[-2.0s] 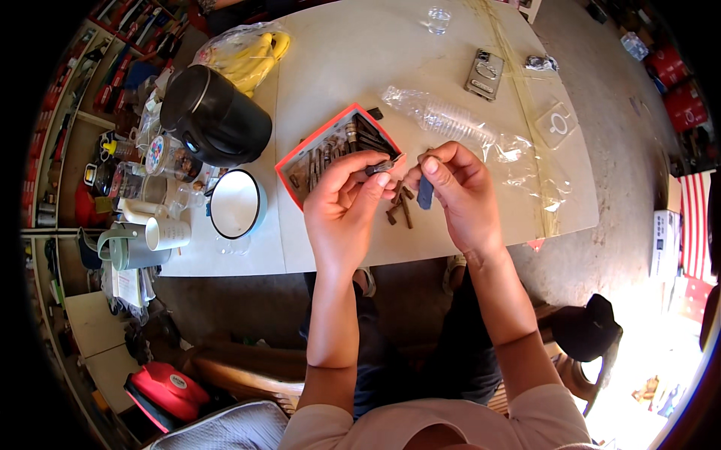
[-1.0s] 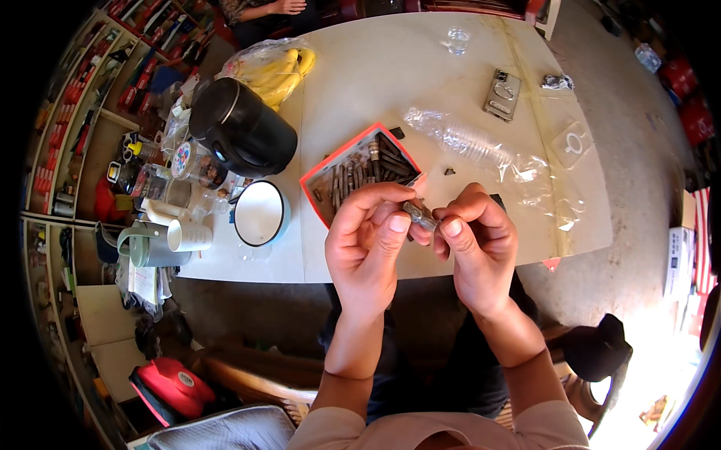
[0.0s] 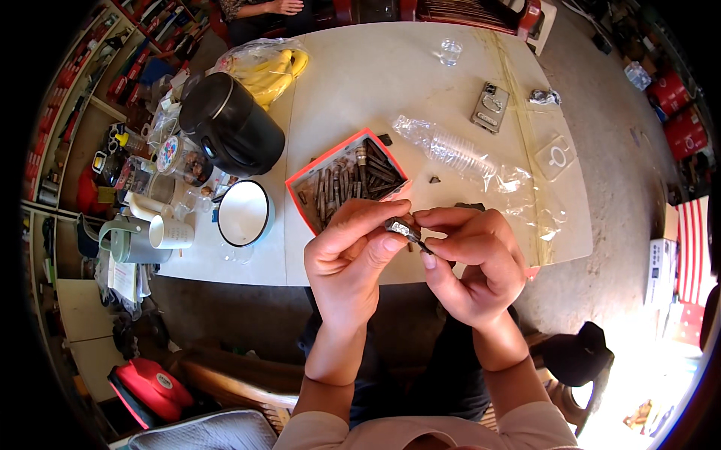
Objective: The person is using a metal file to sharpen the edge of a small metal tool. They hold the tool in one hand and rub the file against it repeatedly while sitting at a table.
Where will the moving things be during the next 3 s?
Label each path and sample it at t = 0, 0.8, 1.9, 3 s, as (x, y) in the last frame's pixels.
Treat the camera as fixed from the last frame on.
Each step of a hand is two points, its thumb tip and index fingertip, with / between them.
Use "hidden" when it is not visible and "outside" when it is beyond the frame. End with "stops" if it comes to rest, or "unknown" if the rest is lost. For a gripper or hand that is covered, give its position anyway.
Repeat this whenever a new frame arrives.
small metal tool bit: (402, 229) (410, 227) (403, 210) (405, 202)
folded gray abrasive strip: (425, 246) (431, 236) (421, 219) (425, 212)
left hand: (403, 238)/(396, 203) (412, 233)/(409, 208) (402, 215)/(400, 196) (404, 207)/(400, 189)
right hand: (424, 249)/(438, 244) (431, 243)/(442, 238) (423, 230)/(430, 221) (429, 221)/(438, 214)

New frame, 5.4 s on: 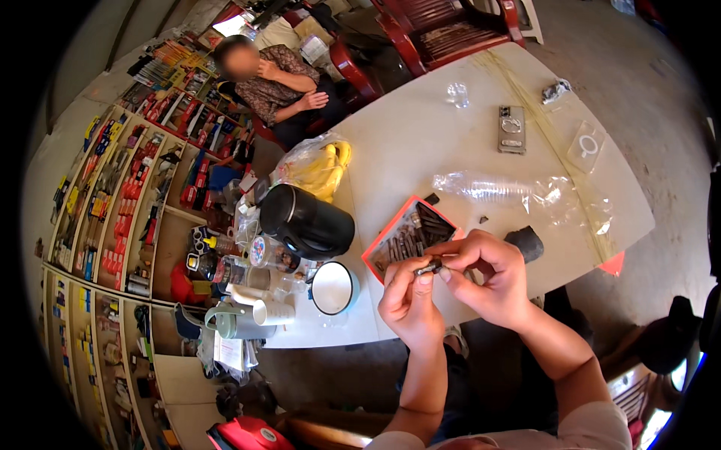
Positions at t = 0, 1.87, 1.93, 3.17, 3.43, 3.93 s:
small metal tool bit: (427, 269) (435, 268) (439, 268) (430, 302) (434, 300) (443, 289)
folded gray abrasive strip: hidden hidden hidden (460, 304) (459, 296) (461, 280)
left hand: (427, 274)/(420, 261) (438, 273)/(434, 262) (438, 273)/(436, 263) (425, 313)/(422, 287) (434, 306)/(427, 287) (441, 289)/(436, 278)
right hand: (450, 276)/(456, 268) (460, 275)/(469, 272) (462, 275)/(471, 272) (462, 312)/(465, 296) (463, 303)/(471, 293) (465, 285)/(475, 284)

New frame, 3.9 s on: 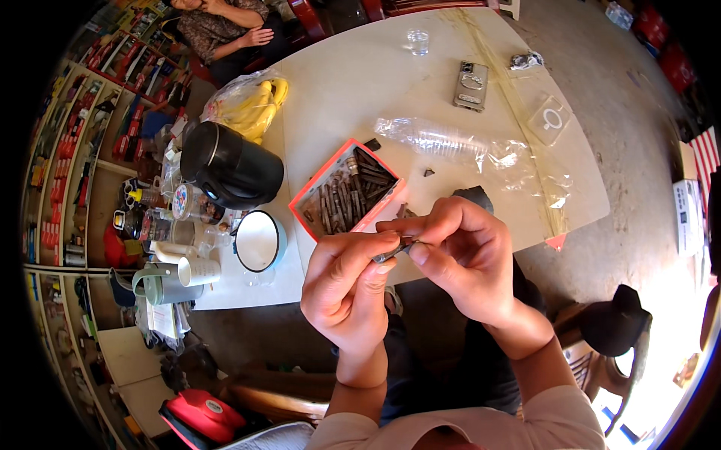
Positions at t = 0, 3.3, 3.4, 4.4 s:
small metal tool bit: (391, 252) (402, 225) (403, 224) (342, 216)
left hand: (388, 252)/(382, 237) (398, 226)/(395, 213) (399, 226)/(396, 213) (338, 228)/(343, 201)
right hand: (420, 247)/(433, 248) (424, 227)/(437, 220) (424, 225)/(436, 220) (393, 213)/(404, 216)

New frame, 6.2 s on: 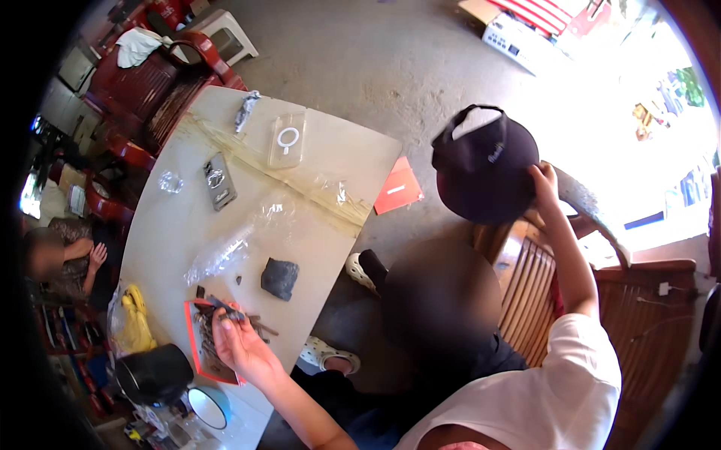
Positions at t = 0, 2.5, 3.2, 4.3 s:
small metal tool bit: (222, 314) (199, 363) (197, 362) (192, 379)
folded gray abrasive strip: (235, 315) (203, 351) (214, 353) (205, 361)
left hand: (225, 324)/(221, 310) (202, 362)/(193, 359) (199, 366)/(188, 354) (191, 381)/(181, 368)
right hand: (529, 167)/(531, 169) (203, 348)/(197, 344) (200, 340)/(202, 341) (205, 365)/(203, 357)

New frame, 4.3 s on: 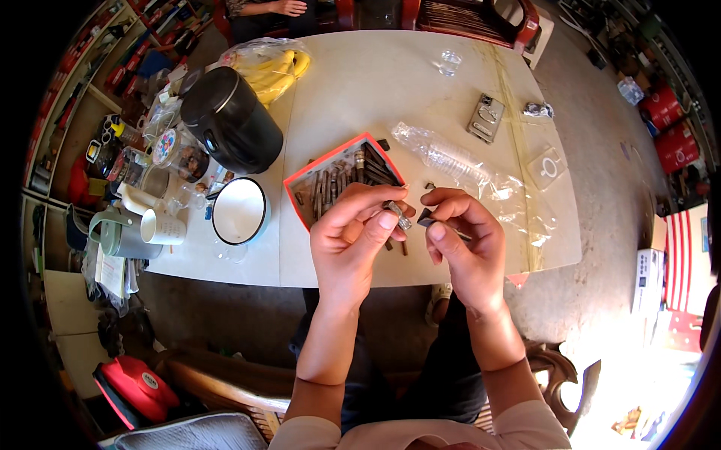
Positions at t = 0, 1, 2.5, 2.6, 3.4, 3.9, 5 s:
small metal tool bit: (398, 216) (400, 252) (406, 210) (405, 210) (416, 213) (412, 214) (407, 211)
folded gray abrasive strip: (435, 224) (446, 218) (461, 210) (460, 210) (471, 222) (462, 225) (457, 219)
left hand: (394, 216)/(400, 193) (434, 234)/(429, 212) (397, 214)/(403, 184) (400, 218)/(404, 187) (412, 223)/(408, 190) (413, 223)/(410, 195) (407, 217)/(405, 196)
right hand: (432, 227)/(437, 219) (453, 214)/(452, 208) (437, 225)/(442, 215) (436, 226)/(442, 216) (439, 233)/(444, 214) (433, 233)/(438, 213) (431, 226)/(437, 215)

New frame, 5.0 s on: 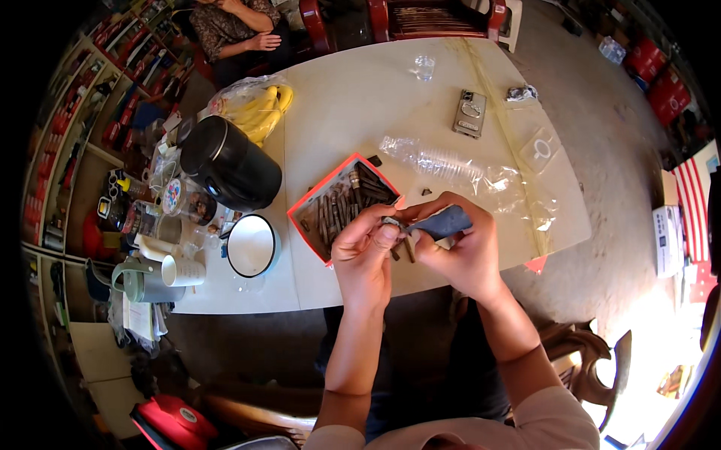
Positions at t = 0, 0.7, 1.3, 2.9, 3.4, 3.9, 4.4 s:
small metal tool bit: (393, 224) (396, 224) (395, 229) (407, 260) (412, 252) (390, 243) (405, 246)
folded gray abrasive strip: (442, 223) (443, 229) (444, 236) (461, 284) (465, 265) (461, 255) (478, 249)
left hand: (395, 230)/(389, 211) (394, 230)/(385, 209) (398, 232)/(388, 210) (413, 272)/(398, 248) (418, 262)/(405, 239) (387, 251)/(379, 229) (405, 256)/(393, 229)
right hand: (418, 234)/(422, 222) (417, 233)/(421, 219) (418, 239)/(425, 222) (426, 273)/(438, 263) (427, 258)/(438, 248) (425, 258)/(431, 240) (432, 256)/(438, 242)

